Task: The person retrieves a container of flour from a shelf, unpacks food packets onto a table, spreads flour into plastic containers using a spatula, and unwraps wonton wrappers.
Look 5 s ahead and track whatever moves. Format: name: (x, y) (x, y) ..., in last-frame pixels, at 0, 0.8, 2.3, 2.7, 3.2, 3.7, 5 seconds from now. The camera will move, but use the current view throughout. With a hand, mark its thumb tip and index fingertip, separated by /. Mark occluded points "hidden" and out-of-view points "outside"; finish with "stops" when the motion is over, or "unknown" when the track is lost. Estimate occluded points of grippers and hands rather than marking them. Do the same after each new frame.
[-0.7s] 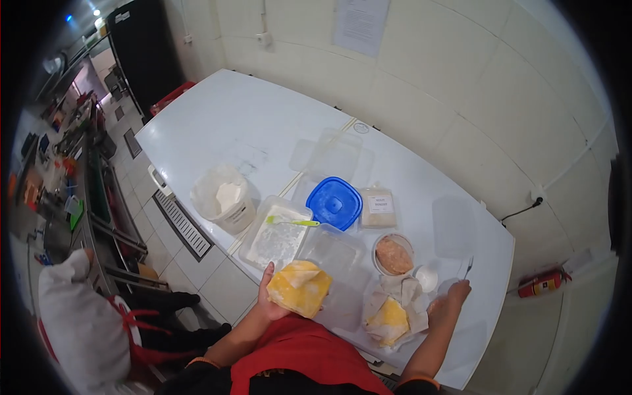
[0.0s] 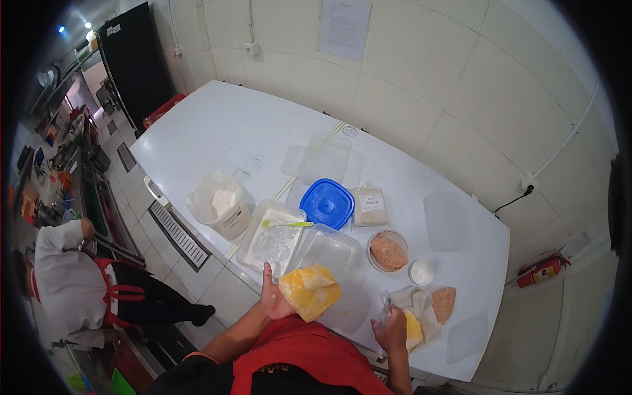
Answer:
stack of yellow wonton wrappers: (310, 291) (315, 303) (278, 293) (226, 290) (250, 269) (246, 278) (315, 278)
metal fork: (388, 306) (364, 271) hidden (344, 253) (363, 271) hidden (395, 258)
empty clear plastic container: (327, 257) (327, 257) (341, 236) (286, 254) stops
green spatula: (288, 224) (288, 224) (288, 224) (288, 224) (350, 266) (324, 219) (216, 184)
left hand: (265, 263)/(313, 271) (299, 296)/(313, 294) (267, 278)/(278, 281) (209, 280)/(224, 276) (244, 254)/(251, 256) (242, 266)/(249, 267) (296, 268)/(313, 265)
right hand: (375, 321)/(389, 305) (344, 285)/(351, 283) (362, 270)/(375, 252) (336, 283)/(352, 270) (371, 288)/(371, 285) (342, 236)/(347, 234) (401, 265)/(399, 261)

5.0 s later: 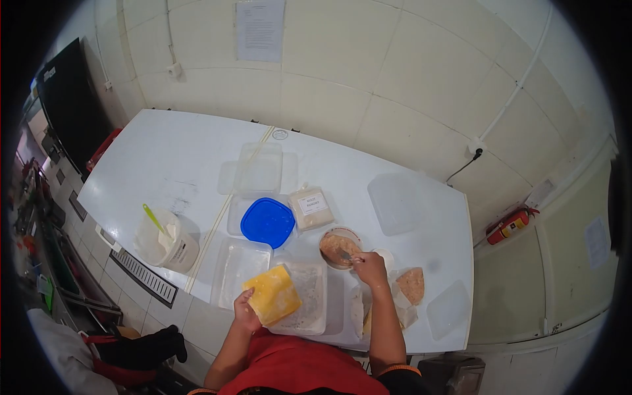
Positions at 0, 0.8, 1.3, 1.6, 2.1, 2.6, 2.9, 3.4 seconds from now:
stack of yellow wonton wrappers: (272, 294) (277, 296) (278, 295) (285, 301) (282, 300) stops
metal fork: (349, 255) (351, 258) (346, 269) (314, 292) (317, 303) (305, 290) (287, 283) (308, 276)
left hand: (250, 288)/(267, 281) (259, 290)/(275, 285) (266, 290)/(280, 285) (265, 292)/(286, 288) (274, 299)/(284, 284) (270, 287)/(280, 281) (266, 287)/(275, 282) (265, 284)/(279, 281)
right hand: (355, 260)/(354, 256) (359, 266)/(357, 260) (354, 275)/(350, 274) (324, 297)/(324, 291) (327, 311)/(319, 304) (306, 305)/(315, 294) (286, 306)/(297, 295) (299, 305)/(312, 298)

